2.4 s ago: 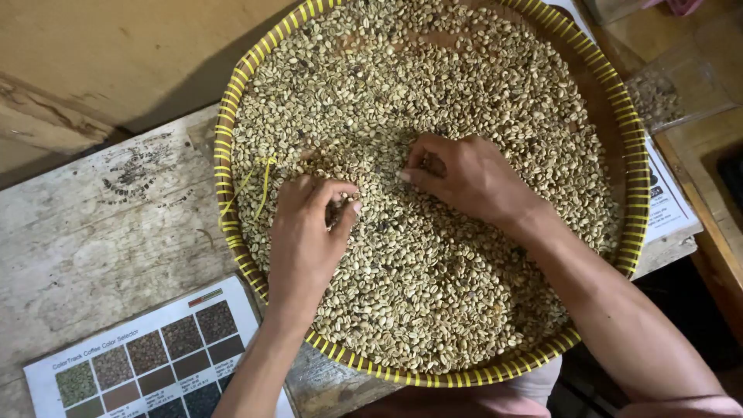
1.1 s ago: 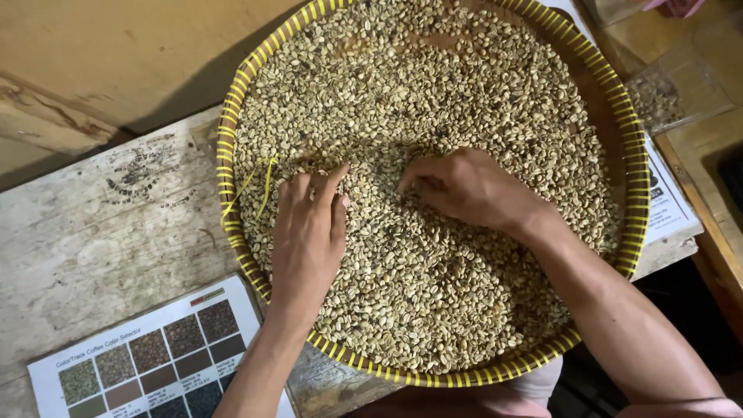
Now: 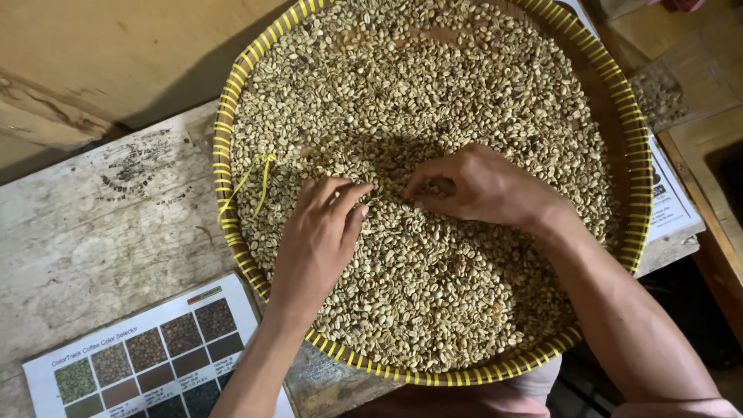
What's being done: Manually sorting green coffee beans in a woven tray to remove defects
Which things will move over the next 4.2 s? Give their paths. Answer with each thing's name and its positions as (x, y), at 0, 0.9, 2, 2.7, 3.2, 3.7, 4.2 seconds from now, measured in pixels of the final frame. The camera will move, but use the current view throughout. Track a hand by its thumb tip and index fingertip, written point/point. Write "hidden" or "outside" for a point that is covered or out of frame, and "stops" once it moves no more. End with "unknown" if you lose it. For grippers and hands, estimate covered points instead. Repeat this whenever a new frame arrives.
left hand: (362, 211)/(371, 190) (340, 204)/(347, 170) (332, 192)/(342, 166) (388, 220)/(387, 209) (414, 255)/(417, 237) (409, 252)/(417, 237) (406, 239)/(409, 228)
right hand: (423, 207)/(406, 195) (515, 105)/(509, 104) (419, 182)/(382, 172) (494, 106)/(478, 100) (481, 111)/(468, 111) (475, 118)/(463, 115) (473, 118)/(459, 118)

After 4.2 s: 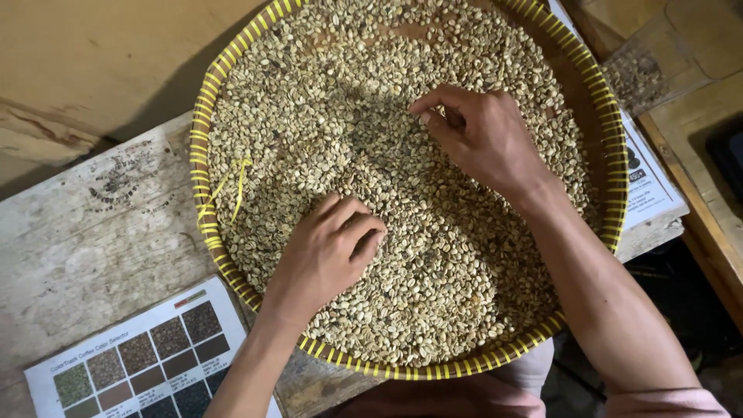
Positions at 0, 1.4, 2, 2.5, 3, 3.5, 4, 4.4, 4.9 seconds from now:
left hand: (376, 237)/(379, 226) (360, 238)/(357, 233) (421, 261)/(416, 263) (460, 219)/(475, 214) (326, 133)/(331, 111) (268, 113)/(283, 110) (334, 165)/(339, 154) (322, 177)/(335, 155) (307, 174)/(322, 150)
right hand: (431, 114)/(419, 114) (421, 127)/(413, 124) (452, 97)/(445, 96) (453, 94)/(449, 93) (454, 97)/(448, 95) (427, 151)/(429, 138) (417, 146)/(418, 138) (371, 207)/(361, 180) (389, 202)/(361, 181)

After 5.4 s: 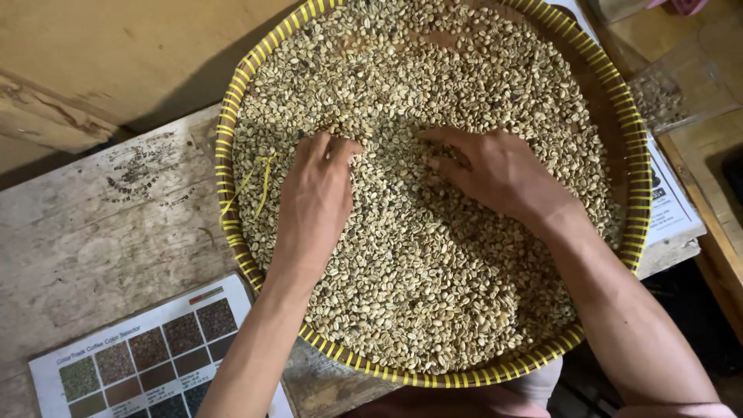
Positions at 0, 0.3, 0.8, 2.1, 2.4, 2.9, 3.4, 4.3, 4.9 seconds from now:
left hand: (336, 183)/(356, 152) (342, 180)/(357, 140) (344, 179)/(363, 137) (493, 327)/(524, 274) (415, 200)/(432, 179) (359, 184)/(373, 169) (356, 187)/(372, 171) (358, 180)/(367, 166) (363, 183)/(369, 167)
right hand: (439, 168)/(421, 144) (437, 181)/(417, 164) (443, 184)/(415, 170) (502, 111)/(486, 94) (472, 128)/(462, 126) (422, 214)/(403, 201) (417, 192)/(406, 181) (420, 168)/(401, 156) (407, 226)/(391, 218)

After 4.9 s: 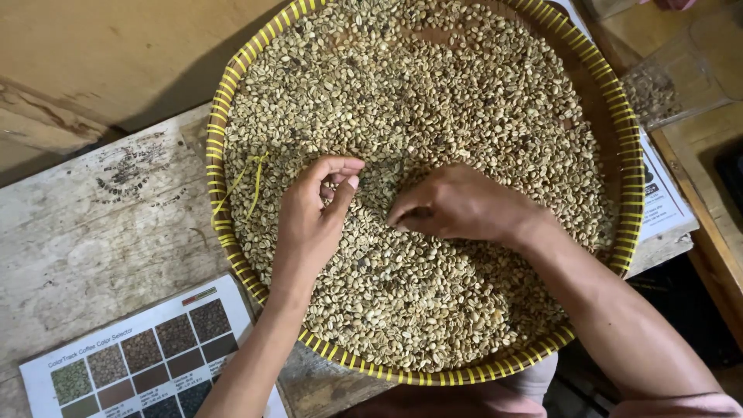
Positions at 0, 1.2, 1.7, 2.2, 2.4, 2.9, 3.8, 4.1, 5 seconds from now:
left hand: (352, 184)/(359, 167) (334, 177)/(352, 164) (345, 203)/(350, 194) (355, 210)/(349, 198) (360, 208)/(349, 199) (350, 194)/(349, 190) (399, 219)/(388, 209) (415, 239)/(394, 213) (405, 221)/(393, 262)
right hand: (398, 226)/(382, 219) (419, 178)/(414, 172) (430, 165)/(425, 162) (431, 165)/(429, 163) (434, 169)/(429, 167) (426, 173)/(425, 173) (408, 208)/(398, 221) (424, 182)/(410, 206) (450, 117)/(452, 141)

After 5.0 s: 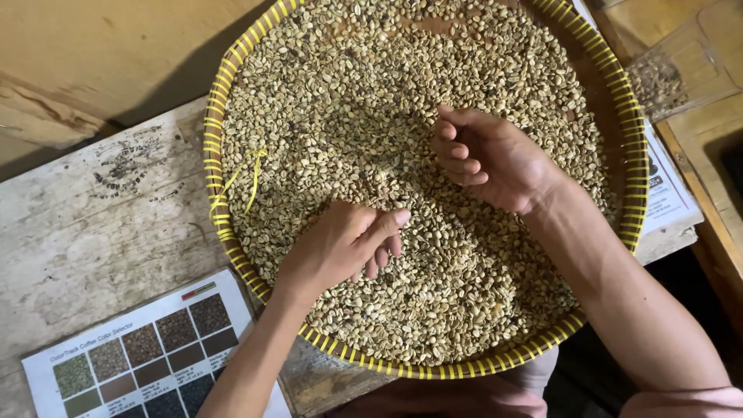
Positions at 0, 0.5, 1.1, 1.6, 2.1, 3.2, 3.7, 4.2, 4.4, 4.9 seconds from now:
left hand: (404, 213)/(392, 255) (346, 166)/(363, 153) (358, 200)/(368, 186) (350, 194)/(357, 177) (352, 195)/(355, 176) (376, 196)/(395, 177) (351, 178)/(358, 155) (346, 184)/(360, 167) (342, 181)/(354, 162) (365, 186)/(378, 184)
right hand: (450, 107)/(452, 132) (437, 124)/(434, 156) (420, 216)/(421, 210) (398, 198)/(388, 198) (385, 214)/(375, 205) (447, 103)/(454, 130) (442, 115)/(420, 127) (420, 151)/(438, 159) (385, 197)/(401, 201) (396, 156)/(426, 175)

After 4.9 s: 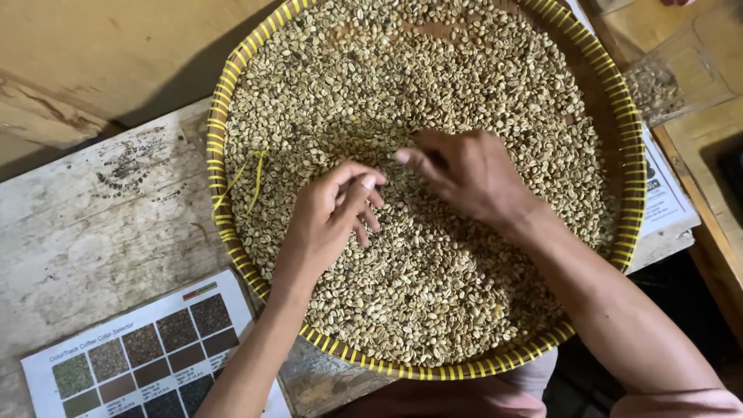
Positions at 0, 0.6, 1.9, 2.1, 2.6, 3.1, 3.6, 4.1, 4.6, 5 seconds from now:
left hand: (368, 187)/(380, 185) (365, 193)/(373, 183) (367, 182)/(378, 141) (368, 183)/(380, 160) (381, 235)/(389, 218) (381, 232)/(387, 217) (380, 221)/(386, 208) (382, 217)/(385, 208) (441, 254)/(438, 261) (522, 251)/(537, 257)
right hand: (398, 158)/(428, 176) (392, 228)/(385, 216) (440, 127)/(427, 160) (449, 122)/(432, 144) (423, 197)/(413, 206) (418, 233)/(406, 222) (412, 237)/(394, 221) (429, 188)/(411, 181) (477, 87)/(497, 122) (529, 60)/(548, 90)

